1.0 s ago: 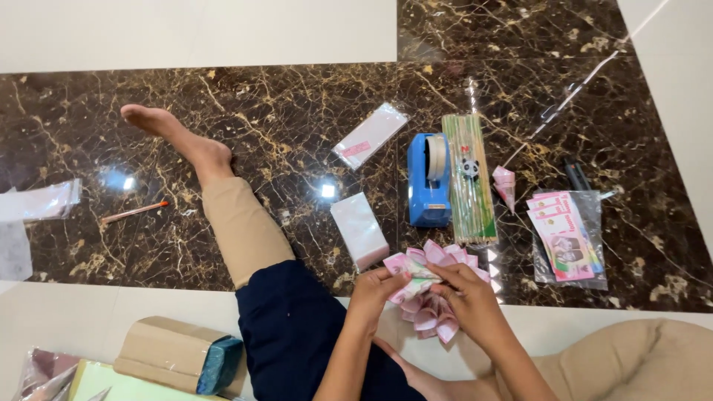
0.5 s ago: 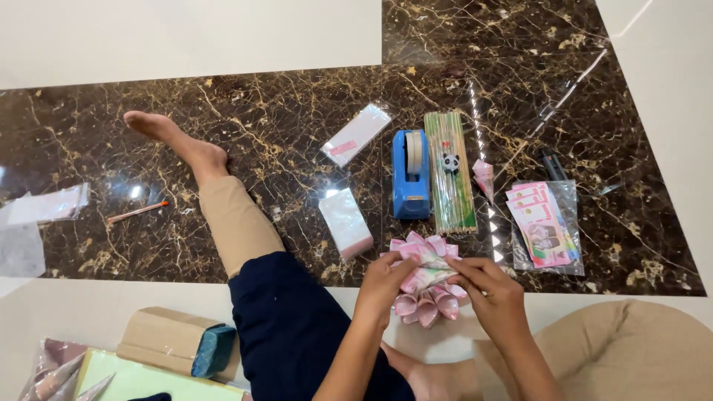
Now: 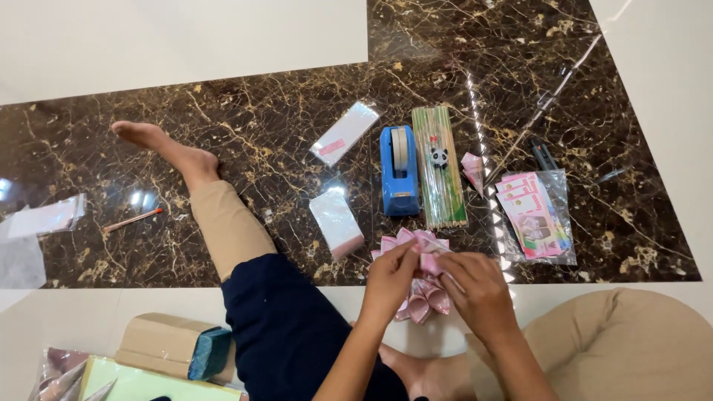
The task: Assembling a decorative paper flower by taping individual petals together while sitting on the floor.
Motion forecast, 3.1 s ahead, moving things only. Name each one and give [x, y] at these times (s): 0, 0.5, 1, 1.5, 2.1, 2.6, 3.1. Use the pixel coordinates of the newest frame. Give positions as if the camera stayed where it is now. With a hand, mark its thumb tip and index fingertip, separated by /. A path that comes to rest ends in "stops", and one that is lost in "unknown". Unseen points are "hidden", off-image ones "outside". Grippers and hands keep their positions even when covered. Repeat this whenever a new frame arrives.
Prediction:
small cluster of pink folded paper petals: [429, 257] [473, 239] [459, 269] [447, 278] [492, 247] [492, 257] [494, 264]
left hand: [416, 254]/[420, 242] [407, 270]/[410, 262] [413, 269]/[412, 268] [414, 272]/[415, 263] stops
right hand: [443, 277]/[439, 258] [482, 251]/[494, 232] [447, 276]/[449, 276] [435, 290]/[435, 289] [487, 265]/[494, 264] [487, 270]/[495, 269] [432, 237]/[439, 220]

